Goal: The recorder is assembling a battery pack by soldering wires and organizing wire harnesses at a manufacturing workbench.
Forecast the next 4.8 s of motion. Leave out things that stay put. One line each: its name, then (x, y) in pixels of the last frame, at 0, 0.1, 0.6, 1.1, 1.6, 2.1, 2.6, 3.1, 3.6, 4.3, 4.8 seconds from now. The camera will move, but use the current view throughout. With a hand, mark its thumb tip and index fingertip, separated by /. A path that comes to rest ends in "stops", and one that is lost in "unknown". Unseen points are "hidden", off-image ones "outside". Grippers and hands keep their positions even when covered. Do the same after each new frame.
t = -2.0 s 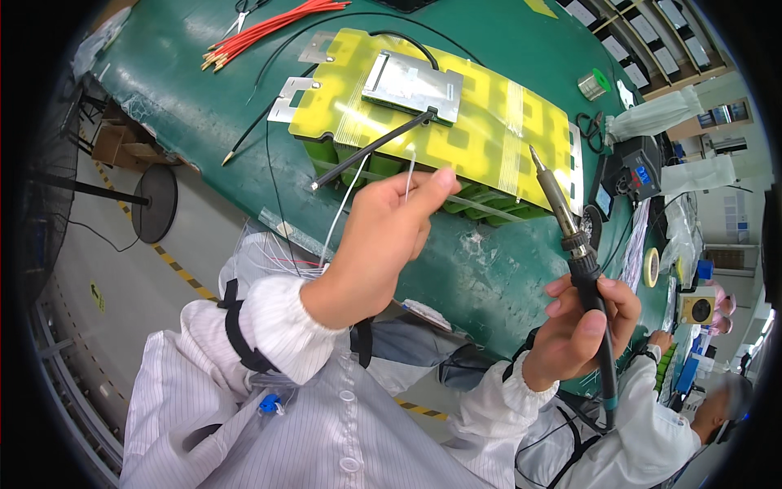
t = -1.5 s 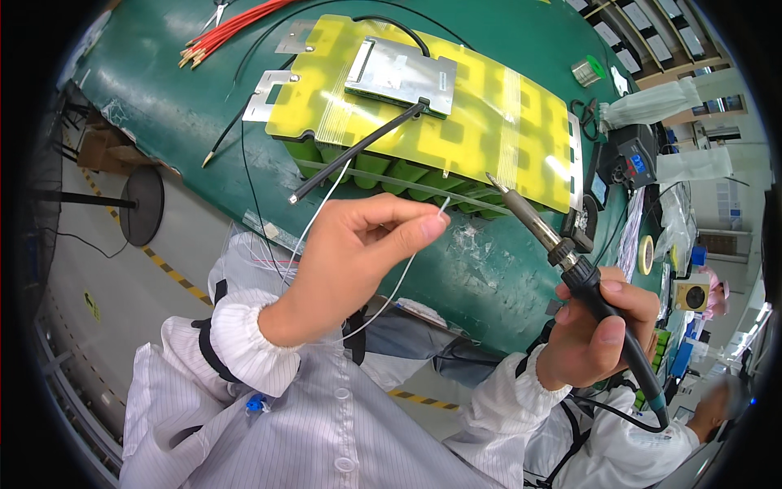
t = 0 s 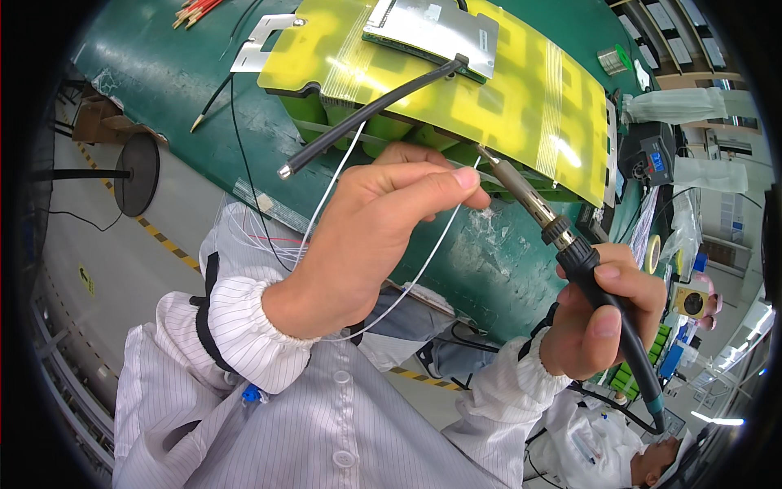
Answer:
soldering iron: (583, 265) (582, 266) (633, 277) (639, 282) (634, 287) (582, 282) (468, 366) (509, 380) (558, 359) (543, 380) (541, 342)
white wire harness: hidden hidden (412, 281) (412, 282) (412, 283) (323, 296) (299, 259) (264, 267) (242, 273) (174, 295) (218, 308)
right hand: (614, 317)/(610, 264) (616, 318)/(609, 265) (653, 359)/(656, 293) (656, 367)/(662, 298) (651, 361)/(659, 298) (463, 323)/(559, 303) (340, 285)/(500, 325) (425, 298)/(529, 346) (512, 293)/(584, 333) (483, 319)/(572, 355) (436, 311)/(537, 342)

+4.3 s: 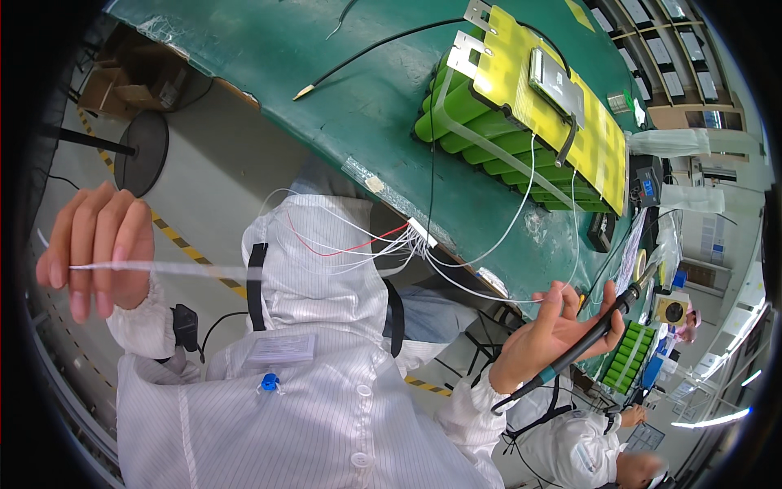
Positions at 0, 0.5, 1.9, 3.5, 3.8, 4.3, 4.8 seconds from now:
soldering iron: (601, 326) (601, 297) (638, 272) (639, 324) (643, 314) (666, 310) (668, 344)
white wire harness: (415, 238) (467, 252) (544, 302) (368, 235) (375, 211) (396, 207) (383, 200)
left hand: (46, 274)/(58, 295) (484, 351)/(504, 320) (590, 211)/(583, 216) (72, 216)/(79, 208) (179, 204)/(187, 203) (231, 191)/(239, 190) (163, 166)/(168, 160)
right hand: (558, 288)/(617, 308) (531, 281)/(600, 297) (649, 291)/(644, 275) (623, 294)/(657, 298) (628, 285)/(660, 289) (651, 280)/(675, 280) (653, 302)/(678, 300)

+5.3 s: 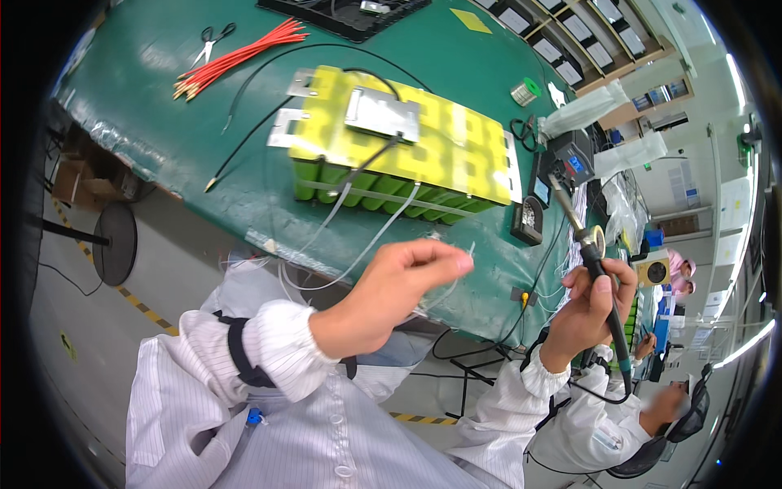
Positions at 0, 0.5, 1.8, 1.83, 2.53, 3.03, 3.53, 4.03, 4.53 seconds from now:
soldering iron: (594, 264) (542, 238) (532, 237) (532, 236) (550, 237) (556, 236) (597, 229) (588, 205) (557, 183)
white wire harness: (305, 289) (439, 255) (441, 266) (441, 264) (442, 261) (441, 260) (437, 259) (350, 274) (350, 274)
left hand: (458, 266)/(460, 271) (458, 206)/(462, 217) (459, 209)/(460, 215) (459, 209)/(460, 215) (459, 206)/(460, 212) (458, 207)/(458, 212) (456, 210)/(459, 212) (334, 386)/(357, 333) (257, 280)/(243, 246)
right hand: (608, 279)/(606, 262) (548, 263)/(549, 252) (544, 260)/(543, 246) (544, 260)/(543, 245) (568, 262)/(566, 248) (572, 262)/(572, 246) (603, 232)/(600, 231) (575, 184)/(572, 189) (556, 182)/(547, 180)

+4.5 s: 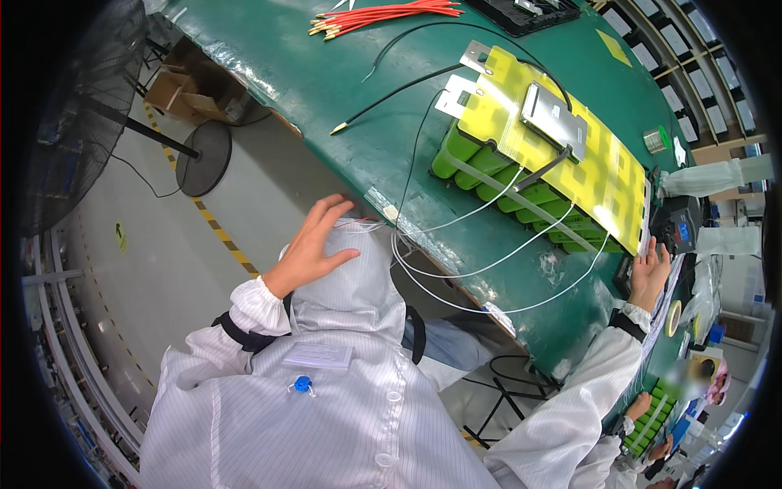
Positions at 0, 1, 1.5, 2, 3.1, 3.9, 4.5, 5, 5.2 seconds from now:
white wire harness: (391, 230) (353, 236) (353, 232) (373, 232) (442, 350) (381, 229) (487, 364) (434, 277) (458, 290)
left hand: (355, 245)/(351, 205) (302, 260)/(312, 246) (294, 247)/(303, 238) (151, 187)/(156, 194) (560, 341)/(555, 334) (374, 10)/(371, 27) (568, 379)/(562, 387) (477, 253)/(473, 246) (450, 286)/(444, 291)
right hand: (663, 245)/(655, 239) (347, 257)/(346, 246) (349, 254)/(350, 240) (360, 257)/(366, 259) (576, 360)/(584, 340) (569, 306)/(585, 287) (590, 272)/(611, 251) (576, 252)/(602, 231) (610, 244)/(616, 223)

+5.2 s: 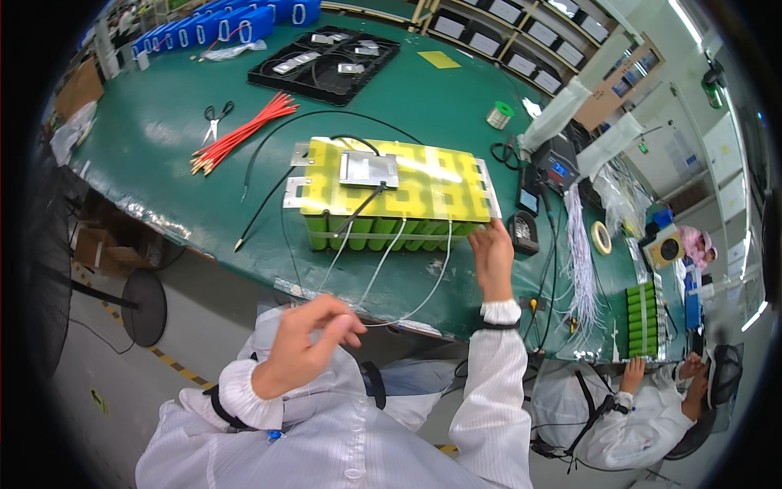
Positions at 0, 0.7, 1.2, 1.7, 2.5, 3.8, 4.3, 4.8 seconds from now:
soldering iron: (544, 198) (544, 198) (544, 198) (544, 198) (600, 207) (548, 237) stops
yellow-topped green battery pack: (393, 192) (397, 192) (409, 213) stops
white wire harness: (373, 324) (322, 313) (302, 290) (319, 308) (319, 289) (338, 274) stops
left hand: (347, 319)/(347, 325) (323, 234)/(328, 238) (242, 250)/(243, 270) (510, 375)/(511, 374) (496, 268)/(499, 277) (493, 267)/(496, 273) stops
right hand: (483, 225)/(483, 206) (460, 217)/(460, 203) (507, 239)/(503, 231) (555, 189)/(553, 190) (629, 210)/(615, 200) (571, 230)/(559, 228) stops

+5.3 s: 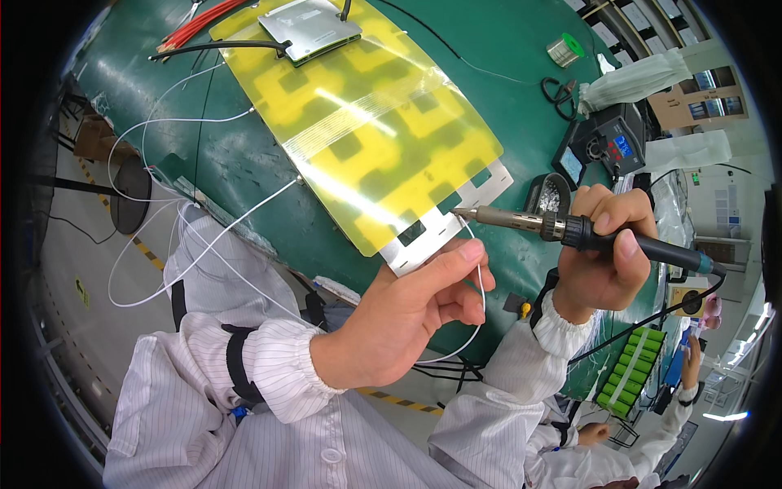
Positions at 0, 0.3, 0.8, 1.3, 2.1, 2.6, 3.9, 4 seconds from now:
soldering iron: (584, 233) (583, 234) (581, 236) (580, 237) (590, 238) (602, 230) (620, 190) (617, 188)
white wire harness: (183, 203) (184, 204) (184, 203) (183, 203) (183, 203) (182, 203) (155, 212) (155, 212)
right hand: (629, 241)/(605, 226) (632, 243)/(606, 222) (629, 245)/(606, 226) (632, 248)/(609, 227) (644, 252)/(618, 227) (654, 249)/(630, 223) (608, 170)/(609, 170) (605, 170)/(607, 170)

